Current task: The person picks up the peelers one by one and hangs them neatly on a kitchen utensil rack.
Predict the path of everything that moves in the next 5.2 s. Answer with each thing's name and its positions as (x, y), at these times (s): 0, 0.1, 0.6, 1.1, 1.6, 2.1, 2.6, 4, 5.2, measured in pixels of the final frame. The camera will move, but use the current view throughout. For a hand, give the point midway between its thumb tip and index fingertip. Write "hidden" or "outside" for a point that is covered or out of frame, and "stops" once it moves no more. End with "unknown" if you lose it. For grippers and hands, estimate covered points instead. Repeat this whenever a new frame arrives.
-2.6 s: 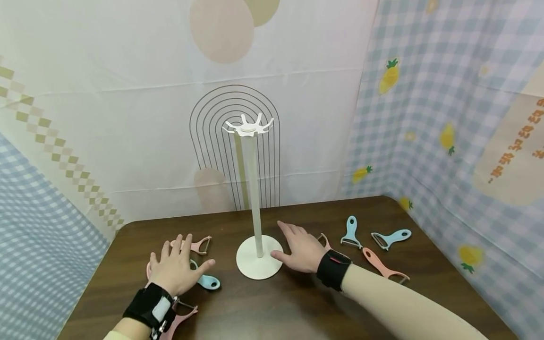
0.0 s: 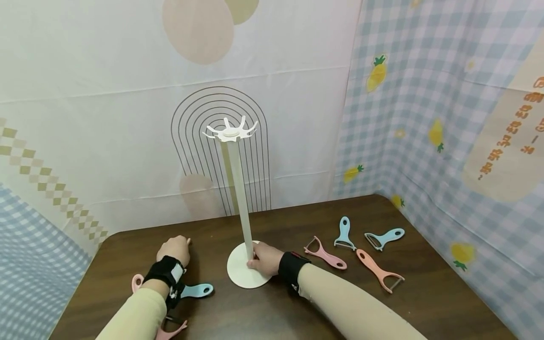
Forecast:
pink peeler: (188, 242) (187, 244) (201, 200) (223, 143) (221, 136) (225, 137) (227, 138) (228, 150) (228, 150)
left hand: (189, 249) (188, 248) (206, 201) (227, 148) (227, 143) (230, 143) (230, 142) (217, 251) (190, 291)

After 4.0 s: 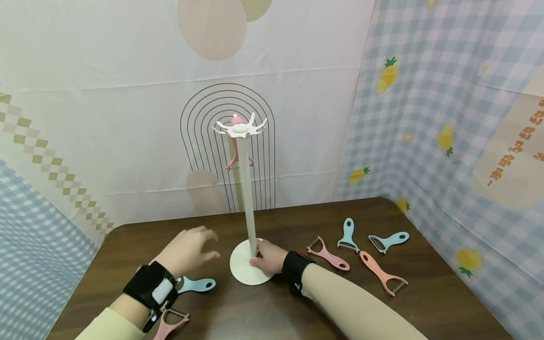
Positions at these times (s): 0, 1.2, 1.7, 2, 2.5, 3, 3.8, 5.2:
light blue peeler: (194, 285) (197, 283) (199, 282) (200, 280) (200, 247) (207, 190) (209, 151) (228, 148)
left hand: (221, 247) (193, 286) (192, 285) (191, 284) (194, 253) (208, 197) (212, 160) (223, 167)

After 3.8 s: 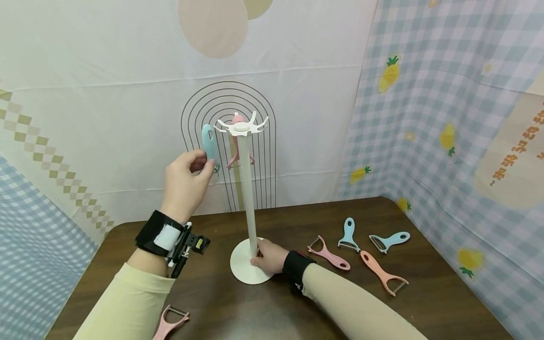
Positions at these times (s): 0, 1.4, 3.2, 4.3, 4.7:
light blue peeler: (210, 149) (229, 147) stops
pink peeler: hidden hidden (147, 283) (155, 272) (164, 255)
left hand: (213, 159) (224, 166) (148, 285) (153, 282) unknown

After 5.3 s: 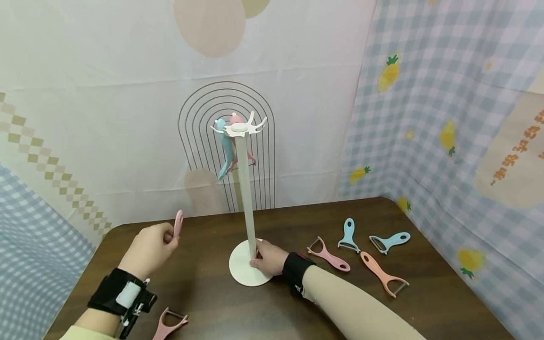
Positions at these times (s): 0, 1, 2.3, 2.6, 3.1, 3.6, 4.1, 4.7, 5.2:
pink peeler: (177, 230) (203, 154) (214, 144) (219, 149) (225, 154) stops
left hand: (179, 239) (209, 165) (219, 155) (222, 160) (212, 183) (189, 260) (165, 332) unknown

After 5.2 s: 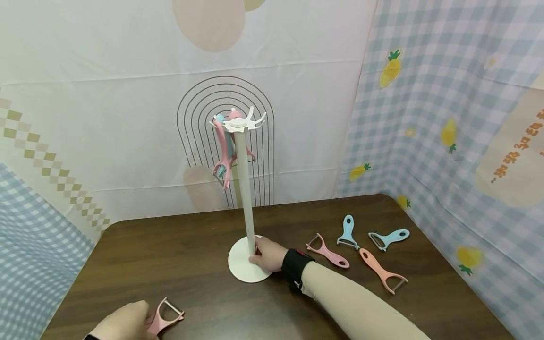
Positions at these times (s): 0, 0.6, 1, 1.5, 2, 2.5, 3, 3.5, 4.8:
pink peeler: (158, 323) (160, 321) (160, 302) (159, 272) (161, 255) (158, 220) (177, 175) (208, 141) (227, 154)
left hand: (156, 336) (156, 330) (157, 308) (159, 278) (158, 261) (160, 224) (184, 181) (213, 152) (227, 155)

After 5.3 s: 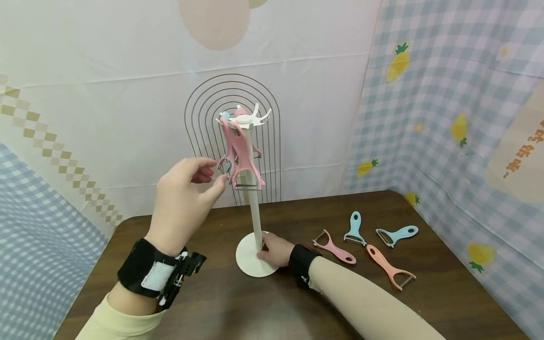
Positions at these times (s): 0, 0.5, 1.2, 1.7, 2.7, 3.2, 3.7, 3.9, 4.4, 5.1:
light blue peeler: (354, 228) (354, 228) (354, 228) (353, 216) (343, 209) (341, 203) (301, 142) (286, 125) (265, 109) (258, 115)
left hand: (221, 171) (222, 197) (262, 229) (269, 245) stops
right hand: (258, 248) (279, 239) (344, 224) (345, 235) (352, 218) (351, 208) (308, 149) (294, 135) (275, 125) (271, 131)

